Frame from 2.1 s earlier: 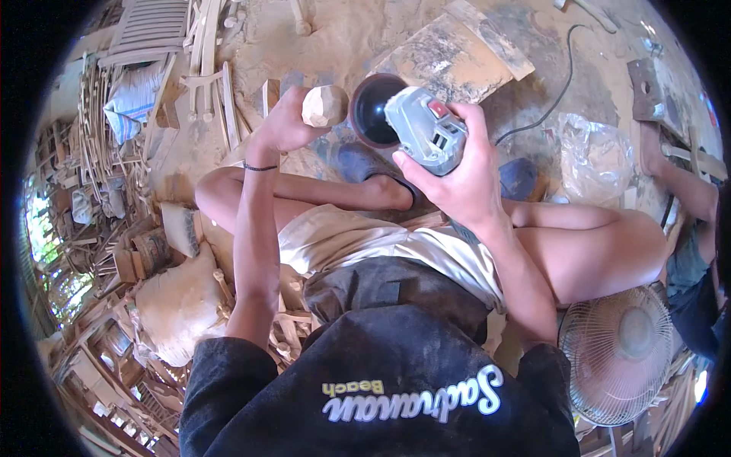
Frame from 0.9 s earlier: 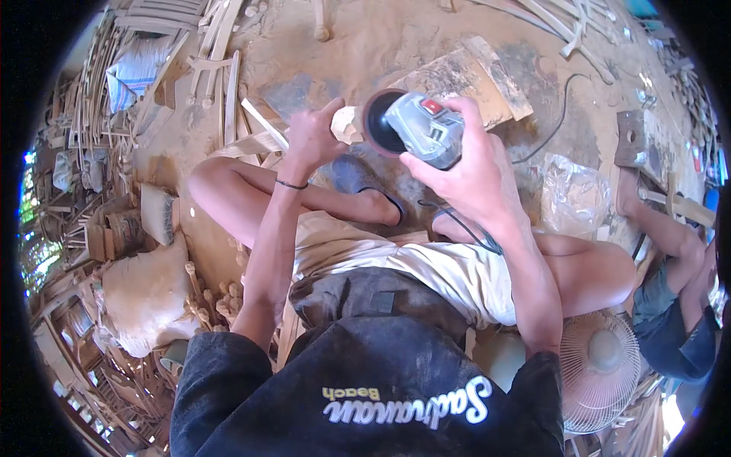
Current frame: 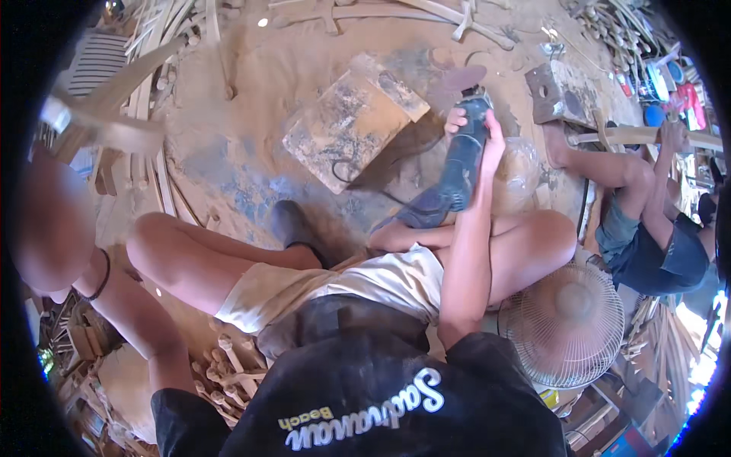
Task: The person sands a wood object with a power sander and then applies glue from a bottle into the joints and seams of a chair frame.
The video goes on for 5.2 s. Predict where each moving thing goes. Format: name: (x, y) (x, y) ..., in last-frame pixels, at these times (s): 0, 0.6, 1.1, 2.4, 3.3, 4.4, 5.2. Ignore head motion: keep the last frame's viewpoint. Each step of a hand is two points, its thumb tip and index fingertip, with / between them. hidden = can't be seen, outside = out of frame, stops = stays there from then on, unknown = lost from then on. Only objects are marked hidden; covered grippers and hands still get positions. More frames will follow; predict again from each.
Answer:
wooden sword with crossguard and faceted pommel: (172, 139) (156, 48) (150, 30) (134, 64) (103, 76) (97, 104) (113, 98)
angle grinder with sanding disc: (466, 143) (444, 94) (416, 95) (426, 96) stops
right hand: (492, 112)/(465, 106) (468, 98)/(441, 99) (448, 130)/(444, 143) (513, 174)/(518, 174) (502, 170)/(505, 175) (242, 101)/(195, 68) (263, 87)/(194, 64)

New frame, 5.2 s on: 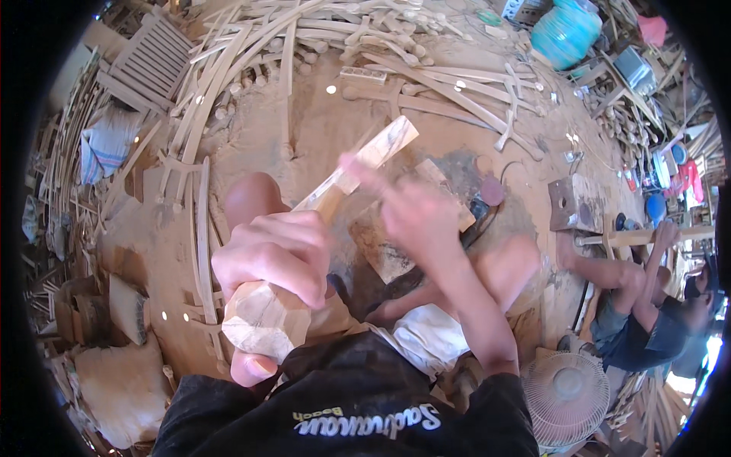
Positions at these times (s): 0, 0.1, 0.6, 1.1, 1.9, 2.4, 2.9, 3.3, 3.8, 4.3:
wooden sword with crossguard and faceted pommel: (335, 192) (344, 186) (318, 170) (345, 181) (343, 222) (322, 222) (326, 221) (320, 224) (321, 221) (327, 217)
small white glue bottle: hidden hidden (534, 319) (507, 299) (447, 256) (412, 237) (413, 236) (401, 247) (407, 244) (410, 244)
left hand: (275, 385)/(307, 299) (281, 391)/(310, 301) (149, 301)/(193, 219) (209, 352)/(242, 246) (311, 414)/(346, 351) (297, 413)/(334, 349) (303, 413)/(337, 350) (296, 410)/(330, 350) (295, 417)/(322, 351) (294, 420)/(315, 349)
right hand: (394, 201)/(351, 158) (392, 201)/(353, 154) (474, 268)/(479, 260) (485, 312)/(489, 319) (428, 268)/(450, 244) (382, 246)/(404, 229) (383, 246)/(405, 230) (376, 254)/(396, 237) stops

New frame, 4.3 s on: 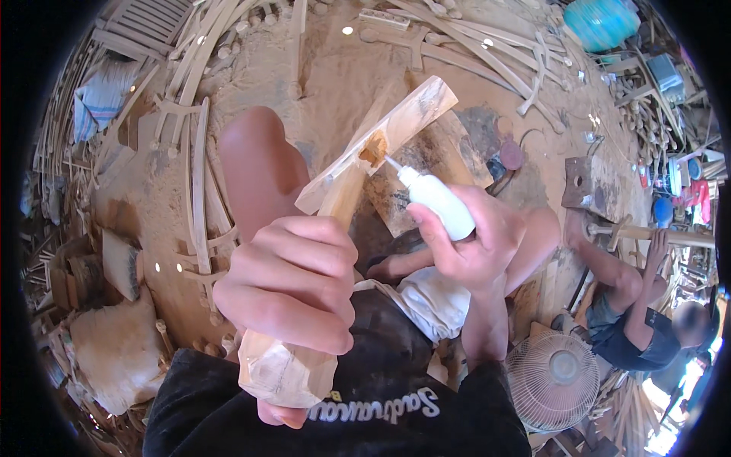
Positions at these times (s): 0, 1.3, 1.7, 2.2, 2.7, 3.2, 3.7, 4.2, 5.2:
wooden sword with crossguard and faceted pommel: (359, 162) (256, 22) (229, 25) (212, 29) (212, 29) (200, 37) (211, 31) (233, 15) (264, 24)
small white glue bottle: (437, 202) (430, 159) (430, 159) (430, 159) (430, 159) (430, 159) (430, 159) (430, 159) (435, 155)
left hand: (308, 426)/(337, 340) (163, 151)/(208, 100) (147, 152)/(194, 100) (161, 140)/(222, 76) (157, 136)/(215, 72) (131, 126)/(141, 75) (143, 119)/(146, 79) (193, 89)/(176, 63) (227, 90)/(203, 70)
right hand: (409, 214)/(434, 195) (330, 154)/(332, 144) (332, 105)/(328, 106) (332, 46)/(286, 22) (354, 30)/(295, 10) (330, 159)/(332, 150) (322, 136)/(324, 135) (334, 53)/(311, 10) (430, 156)/(437, 155)

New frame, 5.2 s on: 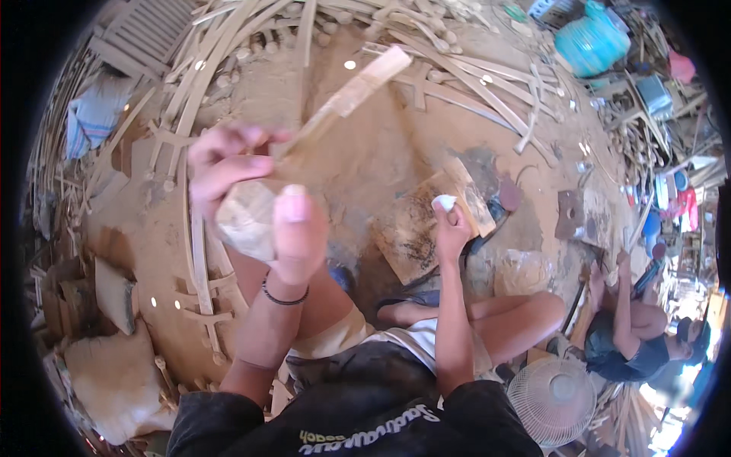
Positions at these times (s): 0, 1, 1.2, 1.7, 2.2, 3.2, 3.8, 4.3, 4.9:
wooden sword with crossguard and faceted pommel: (333, 109) (323, 118) (320, 117) (317, 106) (296, 106) (286, 98) (305, 108) (456, 204) (398, 204)
small white glue bottle: (444, 205) (408, 135) (407, 137) (446, 155) (434, 211) stops
left hand: (294, 199)/(248, 157) (360, 217)/(306, 180) (358, 217)/(304, 179) (319, 220)/(276, 175) (239, 224)/(224, 170) (283, 206)/(247, 164) (322, 213)/(275, 180) (443, 342)/(474, 273) (374, 19)/(440, 56)
right hand: (439, 206)/(445, 204) (387, 140)/(410, 135) (387, 143)/(408, 138) (439, 162)/(446, 158) (416, 229)/(425, 223) (374, 116)/(384, 80) (410, 129)/(393, 85) (442, 213)/(411, 211) (398, 305)/(396, 289)

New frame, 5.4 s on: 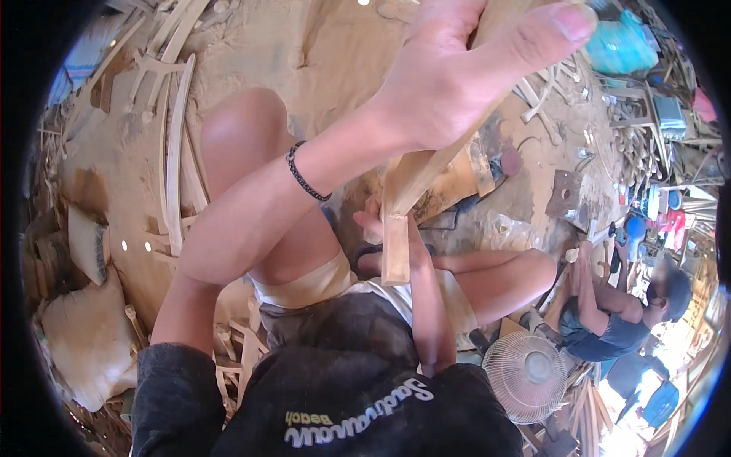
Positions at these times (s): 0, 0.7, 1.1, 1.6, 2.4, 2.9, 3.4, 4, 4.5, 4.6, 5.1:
wooden sword with crossguard and faceted pommel: (428, 166) (292, 59) (281, 52) (366, 83) (497, 185) (552, 116) (492, 175) (465, 164) (477, 173) (474, 173) (471, 174)
small white glue bottle: (436, 159) (436, 159) (436, 159) (436, 159) (436, 159) (436, 159) (436, 159) (461, 176) (468, 213) (468, 213) (475, 217)
left hand: (567, 19)/(562, 47) outside outside outside (611, 130)/(607, 90) (613, 140)/(614, 87) (600, 111)/(583, 76) (579, 98)/(569, 75) (614, 178)/(620, 145) (610, 179)/(616, 146) (610, 186)/(617, 152)
right hand: (358, 221)/(377, 224) (329, 153)/(333, 138) (331, 158)/(335, 159) (417, 187)/(422, 181) (440, 190)/(449, 179) (428, 214)/(450, 183) (426, 257)/(431, 253) (450, 178)/(458, 172) (449, 220)/(465, 203) stops

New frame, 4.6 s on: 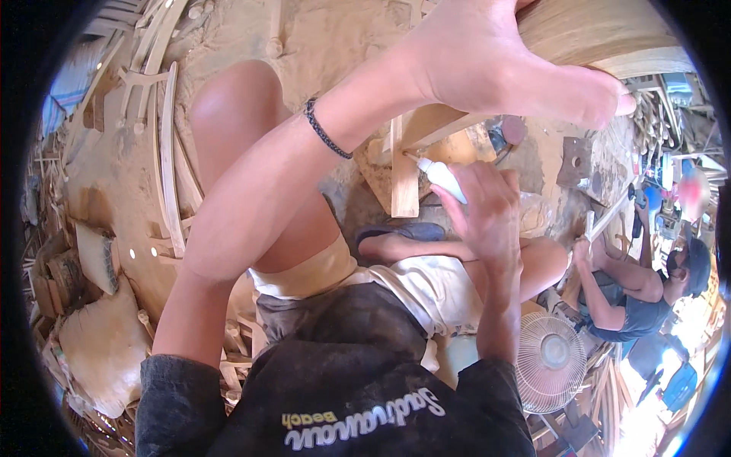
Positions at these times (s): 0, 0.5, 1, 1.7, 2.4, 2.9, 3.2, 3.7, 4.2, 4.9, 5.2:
wooden sword with crossguard and faceted pommel: (428, 123) (423, 125) (408, 99) (298, 25) (340, 55) (365, 71) (358, 80) (373, 111) (421, 82) (459, 81) (469, 95)
small white glue bottle: (443, 179) (442, 181) (453, 152) (440, 147) stops
left hand: (615, 110)/(615, 69) (617, 118)/(618, 74) outside unknown
right hand: (437, 192)/(453, 172) (439, 194)/(455, 177) (444, 155)/(459, 148) (320, 154)/(321, 152) (373, 128)/(436, 86) (364, 190)/(386, 169) (339, 185)/(344, 170) (343, 197)/(345, 196) (412, 151)/(410, 133) (459, 178)/(472, 150) (433, 155)/(441, 149)

